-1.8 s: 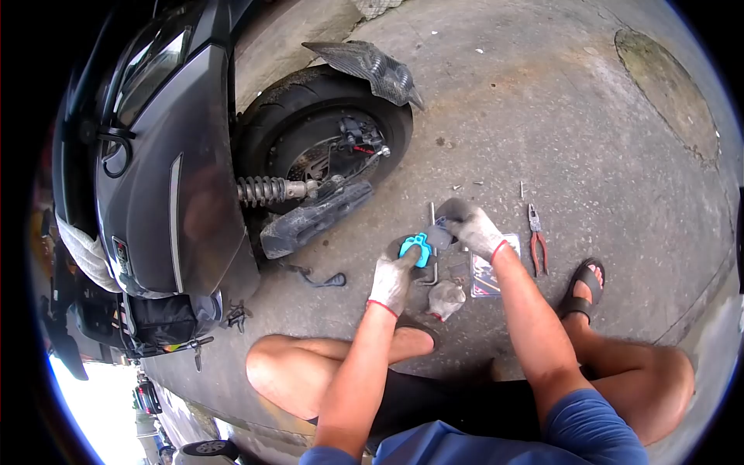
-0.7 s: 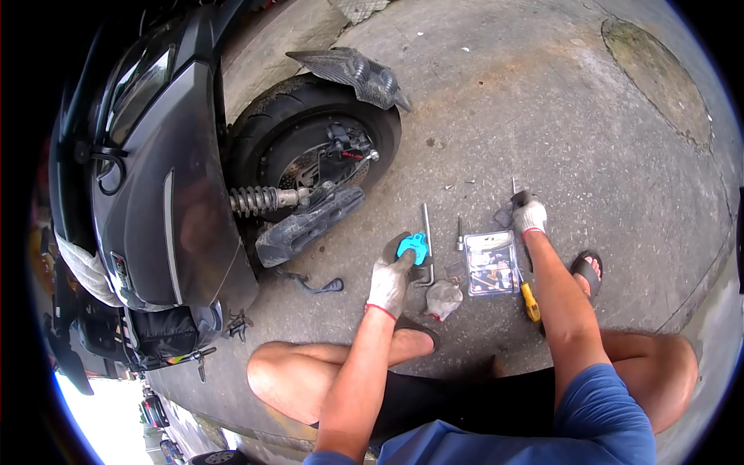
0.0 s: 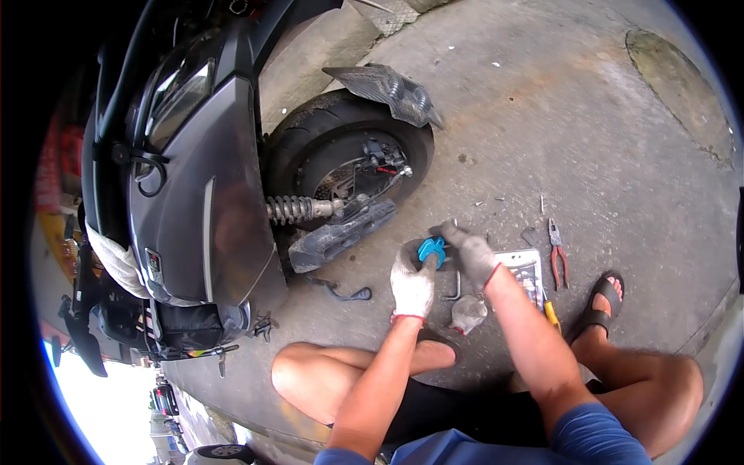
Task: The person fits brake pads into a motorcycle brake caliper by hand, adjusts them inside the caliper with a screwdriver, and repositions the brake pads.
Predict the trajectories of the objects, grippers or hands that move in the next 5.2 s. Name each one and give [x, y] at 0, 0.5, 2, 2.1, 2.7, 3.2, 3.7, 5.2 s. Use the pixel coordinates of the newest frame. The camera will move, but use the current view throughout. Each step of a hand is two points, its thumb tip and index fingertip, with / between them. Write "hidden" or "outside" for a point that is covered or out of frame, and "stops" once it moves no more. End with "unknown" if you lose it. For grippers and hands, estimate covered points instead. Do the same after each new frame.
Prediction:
blue brake pads: [432, 251] [440, 205] [415, 160] [414, 161] [422, 210] [428, 217] [458, 199] [451, 188]
dark metal brake caliper: [384, 157] [384, 157] [380, 154] [378, 155] [406, 175] stops
left hand: [432, 254]/[424, 242] [365, 180]/[350, 153] [376, 168]/[357, 150] [373, 171]/[354, 152] [395, 190]/[391, 151] [409, 183]/[404, 165] [409, 180]/[405, 164] [406, 186]/[405, 165]
right hand: [444, 226]/[432, 232] [436, 177]/[427, 185] [398, 149]/[398, 162] [397, 150]/[398, 164] [421, 181]/[415, 187] [431, 186]/[422, 193] [459, 201]/[458, 182] [445, 190]/[455, 182]

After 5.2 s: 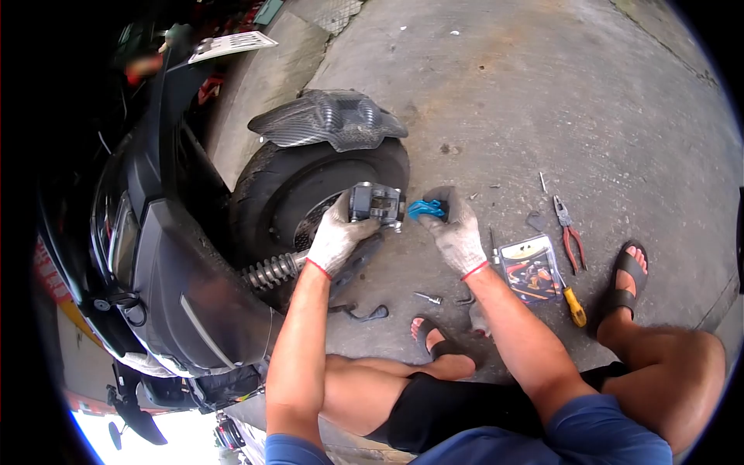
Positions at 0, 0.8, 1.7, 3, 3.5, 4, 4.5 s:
blue brake pads: [427, 209] [387, 208] [375, 206] [386, 198] [384, 197] [390, 192] [384, 206]
right hand: [421, 214]/[430, 201] [387, 215]/[391, 198] [386, 207]/[373, 191] [386, 199]/[398, 199] [385, 194]/[399, 203] [383, 197]/[403, 198] [382, 206]/[398, 200]

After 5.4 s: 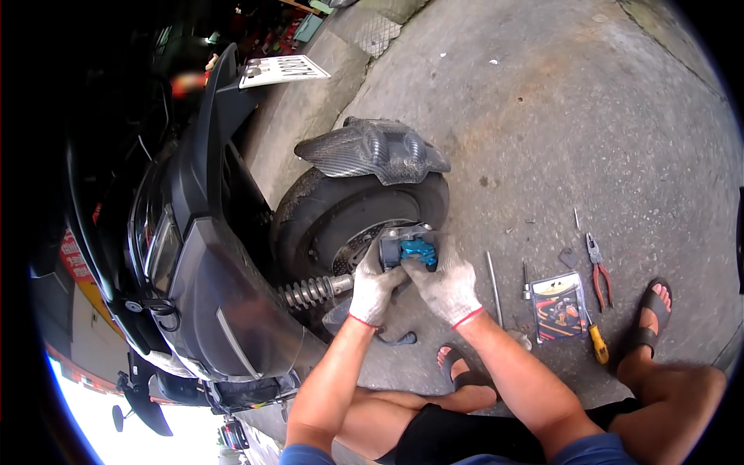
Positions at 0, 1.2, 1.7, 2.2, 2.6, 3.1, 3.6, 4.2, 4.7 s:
blue brake pads: [418, 251] [413, 251] [412, 252] [404, 256] [403, 257] [399, 253] [413, 251] [422, 233] [426, 226]
left hand: [409, 268]/[396, 231] [409, 270]/[400, 235] [408, 270]/[400, 238] [402, 275]/[397, 239] [399, 276]/[397, 240] [396, 275]/[396, 236] [407, 268]/[402, 232] [419, 253]/[410, 222] [418, 247]/[404, 223]
right hand: [408, 262]/[430, 238] [417, 256]/[422, 240] [409, 261]/[422, 245] [400, 277]/[418, 245] [409, 274]/[421, 240] [416, 276]/[427, 231] [419, 260]/[414, 236] [428, 235]/[427, 227] [425, 226]/[428, 222]

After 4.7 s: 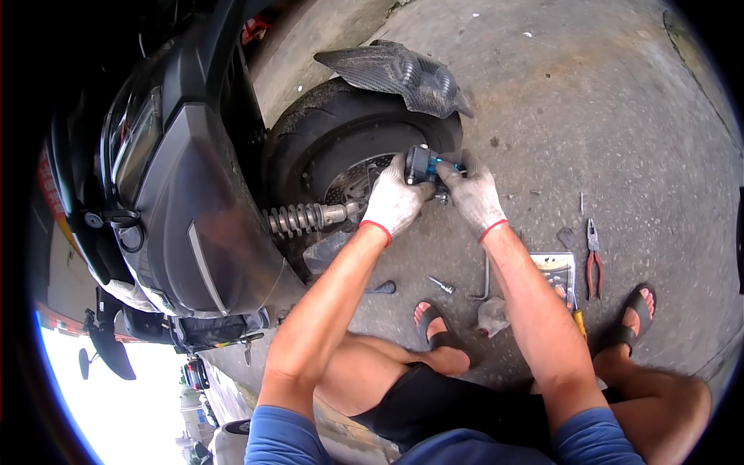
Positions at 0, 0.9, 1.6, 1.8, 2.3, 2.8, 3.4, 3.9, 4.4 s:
blue brake pads: [441, 167] [447, 170] [510, 165] [510, 170] [458, 155] [447, 159] [430, 147] stops
dark metal brake caliper: [423, 167] [436, 168] [438, 183] [438, 188] [436, 196] [444, 190] [444, 190] [444, 190] [436, 190]
left hand: [428, 187]/[417, 159] [443, 179]/[418, 151] [429, 200]/[417, 154] [427, 210]/[415, 160] [424, 223]/[417, 166] [414, 175]/[421, 151] [434, 156]/[430, 148] [433, 157]/[426, 143] [424, 150]/[421, 139]
right hand: [440, 166]/[443, 164] [451, 179]/[456, 165] [505, 165]/[510, 162] [507, 173]/[511, 165] [457, 166]/[464, 146] [448, 169]/[450, 150] [444, 144]/[444, 144] [445, 137]/[445, 141] [455, 179]/[437, 176]

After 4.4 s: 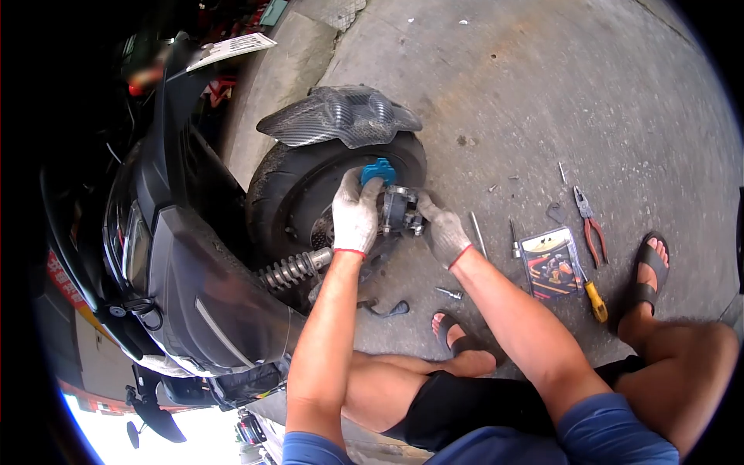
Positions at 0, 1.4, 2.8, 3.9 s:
blue brake pads: [378, 173] hidden [386, 207] [370, 211]
dark metal brake caliper: [400, 212] [393, 205] [390, 206] [369, 209]
left hand: [378, 178]/[374, 168] [363, 217]/[375, 189] [365, 203]/[374, 193] [334, 207]/[357, 195]
right hand: [419, 194]/[405, 196] [413, 185]/[402, 186] [410, 194]/[399, 186] [393, 216]/[385, 198]

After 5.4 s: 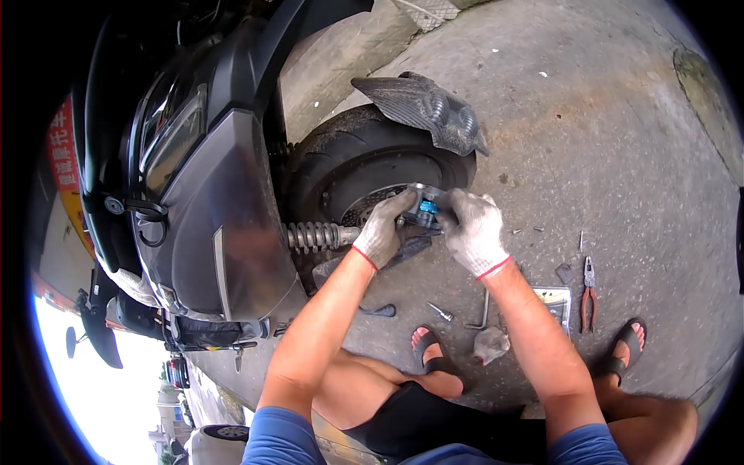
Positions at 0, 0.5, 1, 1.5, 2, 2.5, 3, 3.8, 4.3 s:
left hand: [410, 191]/[427, 191] [401, 196]/[420, 190] [429, 217]/[426, 193] [429, 212]/[432, 197] [431, 215]/[435, 202] [426, 210]/[429, 198] [424, 217]/[429, 195] stops

